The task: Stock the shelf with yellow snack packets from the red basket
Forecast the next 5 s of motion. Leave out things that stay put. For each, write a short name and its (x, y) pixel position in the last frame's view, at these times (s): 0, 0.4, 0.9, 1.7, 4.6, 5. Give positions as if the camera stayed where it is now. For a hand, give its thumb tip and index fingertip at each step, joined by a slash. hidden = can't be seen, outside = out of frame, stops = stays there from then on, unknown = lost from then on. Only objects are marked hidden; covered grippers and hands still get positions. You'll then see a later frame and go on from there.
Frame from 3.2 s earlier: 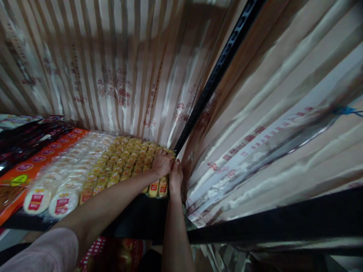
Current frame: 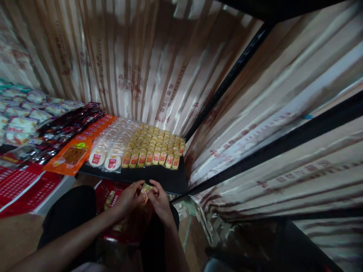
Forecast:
yellow snack packet: (146, 191) (163, 179) (187, 151) (185, 152) stops
left hand: (143, 194)/(146, 185) (163, 176)/(165, 172) (186, 150)/(187, 146) (185, 150)/(186, 148) unknown
right hand: (148, 190)/(149, 181) (167, 174)/(168, 169) (188, 160)/(191, 153) (186, 156)/(187, 153) unknown

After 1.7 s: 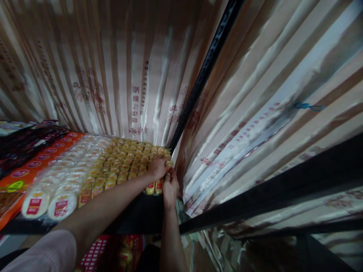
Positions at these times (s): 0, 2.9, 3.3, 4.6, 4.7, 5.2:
yellow snack packet: hidden hidden hidden (148, 201) (158, 190) (172, 177)

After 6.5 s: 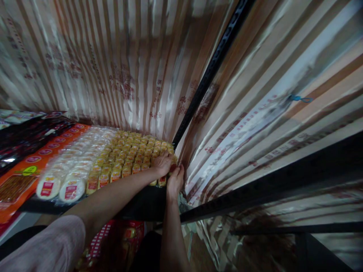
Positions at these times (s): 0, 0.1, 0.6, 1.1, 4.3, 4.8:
yellow snack packet: (173, 162) (173, 161) (170, 162) (169, 164) (168, 169) (168, 169)
left hand: (170, 163)/(172, 160) (169, 163)/(171, 160) (167, 161)/(168, 160) (167, 163)/(169, 161) (106, 242)/(110, 238) (103, 242)/(110, 233)
right hand: (179, 168)/(181, 164) (180, 164)/(182, 161) (174, 161)/(175, 158) (170, 169)/(172, 163) unknown

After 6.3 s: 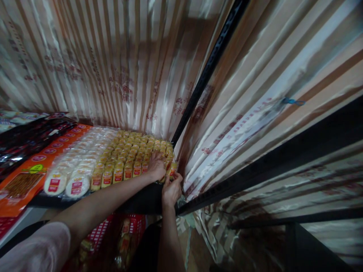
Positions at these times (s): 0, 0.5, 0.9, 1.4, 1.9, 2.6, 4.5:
left hand: (163, 167)/(166, 161) (163, 168)/(169, 165) (169, 155)/(175, 153) (172, 157)/(172, 161) (170, 159)/(171, 159) (165, 168)/(173, 165) (163, 190)/(169, 186)

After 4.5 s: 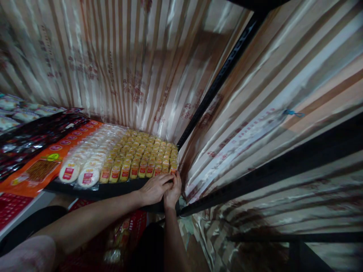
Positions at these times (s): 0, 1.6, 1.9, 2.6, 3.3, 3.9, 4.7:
yellow snack packet: hidden hidden (114, 229) (115, 225) (135, 218) (152, 195) (148, 177)
left hand: (168, 190)/(174, 186) (107, 246)/(114, 241) (109, 250)/(113, 233) (108, 233)/(114, 230) (135, 217)/(136, 205) (148, 197)/(152, 187) (146, 173)/(148, 166)
right hand: (172, 183)/(172, 173) (114, 234)/(111, 234) (119, 219)/(118, 217) (125, 213)/(124, 212) (136, 221)/(137, 217) (150, 204)/(153, 196) (148, 186)/(148, 177)

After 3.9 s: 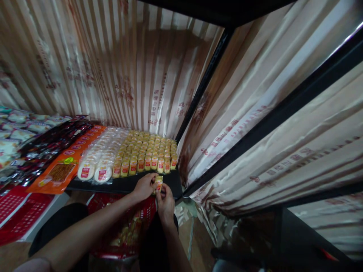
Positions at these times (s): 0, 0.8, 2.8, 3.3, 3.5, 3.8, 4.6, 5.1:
yellow snack packet: (159, 184) (153, 170) (153, 167) stops
yellow snack packet: hidden hidden hidden hidden hidden hidden (131, 208) (134, 200)
left hand: (156, 184)/(158, 176) (151, 166)/(153, 160) unknown
right hand: (158, 189)/(160, 184) (155, 177)/(153, 169) unknown

